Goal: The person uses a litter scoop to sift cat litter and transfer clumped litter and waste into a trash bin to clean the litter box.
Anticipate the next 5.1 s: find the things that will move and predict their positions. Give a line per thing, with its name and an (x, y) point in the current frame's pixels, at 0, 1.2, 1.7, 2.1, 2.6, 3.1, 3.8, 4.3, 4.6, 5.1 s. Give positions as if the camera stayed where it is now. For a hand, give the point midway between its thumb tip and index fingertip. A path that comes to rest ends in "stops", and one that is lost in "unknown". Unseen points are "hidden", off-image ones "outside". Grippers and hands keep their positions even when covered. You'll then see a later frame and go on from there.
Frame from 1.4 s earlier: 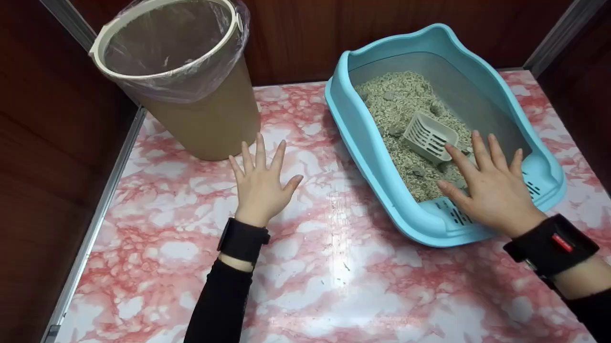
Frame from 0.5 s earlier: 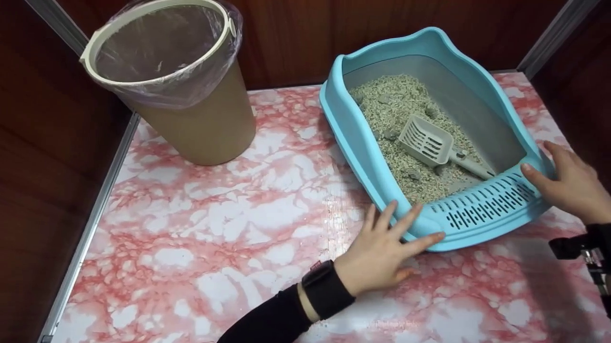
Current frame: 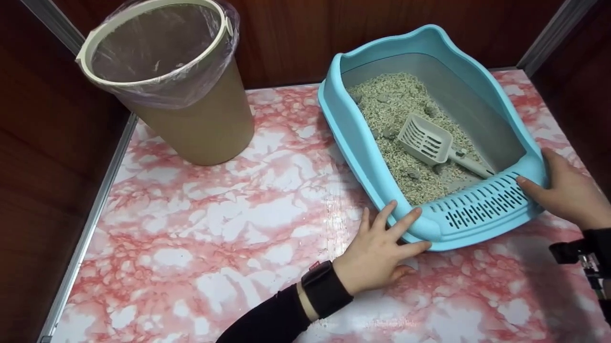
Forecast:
blue litter box: (432, 140) (422, 152) (425, 151) (425, 150) (430, 150) stops
tan trash bin with plastic liner: (173, 81) (173, 81) (173, 81) (173, 81) (173, 81) (173, 79) (202, 108) (252, 140) (257, 146) (256, 144)
left hand: (425, 255) (373, 258) (372, 256) (357, 222) (181, 69) (149, 89) (181, 146) (222, 203) (228, 217) (228, 217)
right hand: (538, 160) (519, 203) stops

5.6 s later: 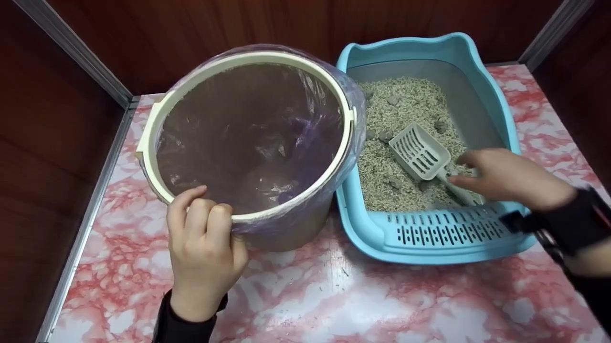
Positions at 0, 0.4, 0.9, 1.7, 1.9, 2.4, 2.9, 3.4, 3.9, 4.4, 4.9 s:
slotted beige litter scoop: (424, 155) (423, 155) (420, 154) (434, 125) (438, 147) (434, 187) (406, 168) (392, 149) (390, 143) (393, 138) (406, 114)
right hand: (458, 168) (456, 176) (457, 177) (472, 131) (483, 143) (470, 173) (432, 165) (417, 156) (411, 152) (419, 147) (431, 133)

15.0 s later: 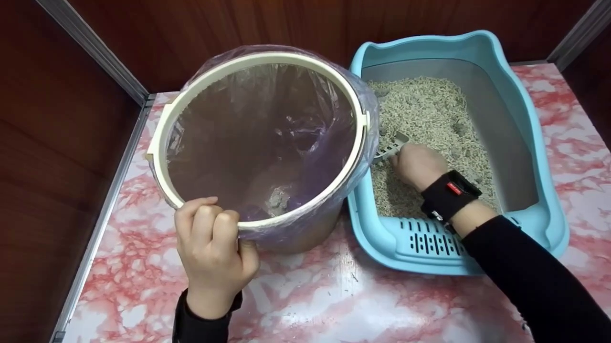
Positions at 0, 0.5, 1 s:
slotted beige litter scoop: (390, 147) (395, 142) (411, 117)
right hand: (404, 162) (418, 155) (441, 141)

